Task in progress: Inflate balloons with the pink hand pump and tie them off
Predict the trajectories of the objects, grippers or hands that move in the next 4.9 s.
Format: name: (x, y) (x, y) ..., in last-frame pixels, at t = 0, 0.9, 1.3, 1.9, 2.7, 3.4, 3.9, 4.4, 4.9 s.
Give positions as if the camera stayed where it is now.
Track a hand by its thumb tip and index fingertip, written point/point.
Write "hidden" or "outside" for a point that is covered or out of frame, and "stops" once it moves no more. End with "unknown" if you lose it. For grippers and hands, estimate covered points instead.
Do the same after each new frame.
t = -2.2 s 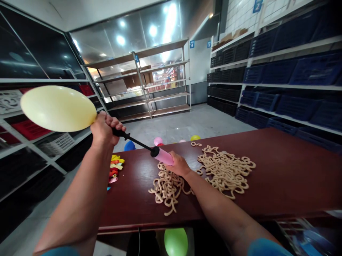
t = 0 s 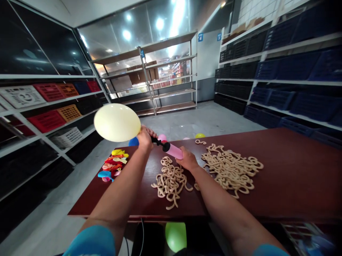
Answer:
pale yellow balloon: (118, 123) (107, 127) (114, 126) (106, 120) (72, 111) (61, 112) (109, 126) (40, 106) (110, 127)
left hand: (145, 123)/(146, 132) (138, 126)/(141, 135) (143, 128)/(145, 138) (139, 122)/(142, 132) (123, 113)/(126, 124) (124, 117)/(127, 129) (143, 128)/(146, 137) (118, 114)/(120, 127) (144, 129)/(146, 138)

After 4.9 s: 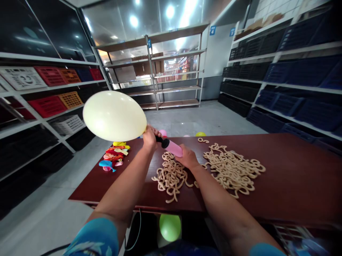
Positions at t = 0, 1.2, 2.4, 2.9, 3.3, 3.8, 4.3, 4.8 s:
pale yellow balloon: (115, 117) (90, 102) (121, 138) (141, 134) (164, 127) (176, 127) (168, 124) (148, 121)
pink hand pump: (172, 146) (171, 145) (202, 159) (201, 163) stops
left hand: (149, 122)/(151, 131) (139, 115)/(140, 125) (150, 142)/(151, 145) (155, 147)/(153, 148) (166, 152)/(163, 155) (165, 149)/(166, 155) (158, 145)/(156, 149) (156, 144)/(157, 145)
right hand: (176, 156)/(179, 149) (176, 154)/(178, 146) (182, 157)/(178, 150) (167, 157)/(166, 151) (158, 150)/(158, 148) (165, 145)/(164, 146) (161, 158)/(163, 154) (164, 150)/(165, 151)

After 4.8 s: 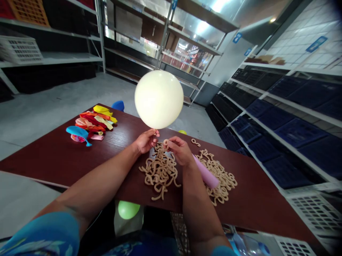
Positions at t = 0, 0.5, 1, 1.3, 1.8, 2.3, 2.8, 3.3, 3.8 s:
pale yellow balloon: (159, 100) (172, 121) (168, 115) (175, 123) (169, 114) (188, 121) (183, 116) (175, 119) (166, 119)
beige S-shaped hook: (166, 144) (163, 142) (165, 141) (168, 140) (156, 132) (160, 137) (159, 136) (158, 137) (160, 138)
left hand: (157, 131)/(157, 133) (164, 136)/(164, 140) (165, 140)/(163, 145) (161, 137)/(161, 139) (158, 133)/(155, 137) (162, 140)/(156, 142) (162, 138)/(158, 140) unknown
right hand: (168, 143)/(166, 143) (165, 143)/(163, 142) (168, 140)/(167, 141) (173, 135)/(171, 135) (162, 125)/(157, 123) (161, 138)/(156, 136) unknown

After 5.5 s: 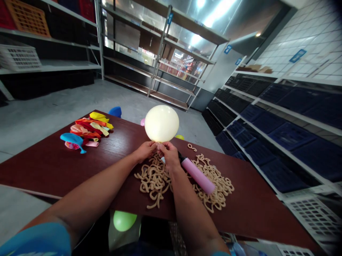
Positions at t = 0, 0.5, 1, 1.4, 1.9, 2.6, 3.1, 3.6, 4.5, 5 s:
pale yellow balloon: (162, 124) (152, 127) (151, 126) (160, 123) (165, 120) hidden hidden hidden hidden hidden
pink hand pump: (195, 173) (195, 173) (195, 173) (195, 173) (195, 173) (195, 173) (195, 173) (195, 173) (202, 175) (180, 165)
bright yellow balloon: (98, 116) (98, 116) (98, 116) (98, 116) (98, 116) (104, 115) (147, 138) (166, 140) (137, 137) (132, 138)
beige S-shaped hook: (158, 144) (161, 148) (160, 149) (154, 142) (156, 131) hidden hidden hidden hidden hidden
left hand: (160, 143)/(158, 150) (161, 151)/(156, 153) (160, 148)/(156, 152) (154, 137)/(152, 144) (139, 126)/(137, 122) (102, 110)/(100, 110) (147, 125)/(144, 125) (153, 133)/(156, 143) (142, 130)/(145, 131) (145, 136)/(142, 132)
right hand: (160, 145)/(161, 147) (164, 143)/(164, 145) (162, 143)/(162, 144) (160, 144)/(160, 144) (160, 146)/(160, 143) (159, 146)/(158, 143) (150, 154)/(150, 144) (165, 141)/(163, 139) (175, 151)/(178, 145) (184, 177)/(186, 164)

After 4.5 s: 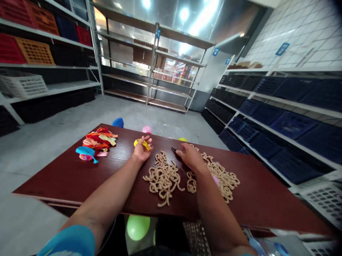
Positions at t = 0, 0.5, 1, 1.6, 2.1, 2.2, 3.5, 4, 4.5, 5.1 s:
pink hand pump: (206, 172) (184, 166) (176, 166) (166, 160) (161, 151) (164, 152) (182, 149) (174, 149) (180, 150) (180, 148)
bright yellow balloon: (141, 144) (135, 145) (134, 145) (131, 146) (122, 146) (119, 146) (148, 89) (159, 115) (141, 72) (164, 86)
left hand: (145, 137)/(148, 137) (148, 142)/(145, 138) (150, 143)/(147, 138) (142, 138)/(143, 146) (127, 132)/(134, 141) (126, 130)/(131, 139) (152, 84)/(148, 103) (167, 115)/(164, 130) (149, 82)/(145, 103) (169, 100)/(162, 116)
right hand: (177, 152)/(180, 147) (188, 175)/(189, 163) (181, 177)/(181, 164) (169, 170)/(169, 156) (171, 158)/(171, 152) (174, 157)/(174, 152) (171, 154)/(175, 149) (170, 156)/(174, 150) (171, 154)/(175, 149) (172, 154)/(176, 148)

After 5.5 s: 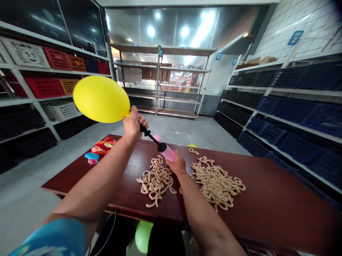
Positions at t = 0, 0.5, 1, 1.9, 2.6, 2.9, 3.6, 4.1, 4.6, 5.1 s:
bright yellow balloon: (102, 100) (117, 101) (112, 99) (103, 90) (78, 51) (115, 87) (72, 49) (130, 105) (81, 64) (125, 109)
left hand: (135, 104)/(135, 119) (148, 112)/(145, 125) (141, 108)/(141, 122) (138, 101)/(138, 115) (134, 87)/(132, 103) (150, 105)/(148, 117) (135, 88)/(132, 103) (155, 120)/(154, 130) (132, 92)/(129, 105) (151, 120)/(150, 129)

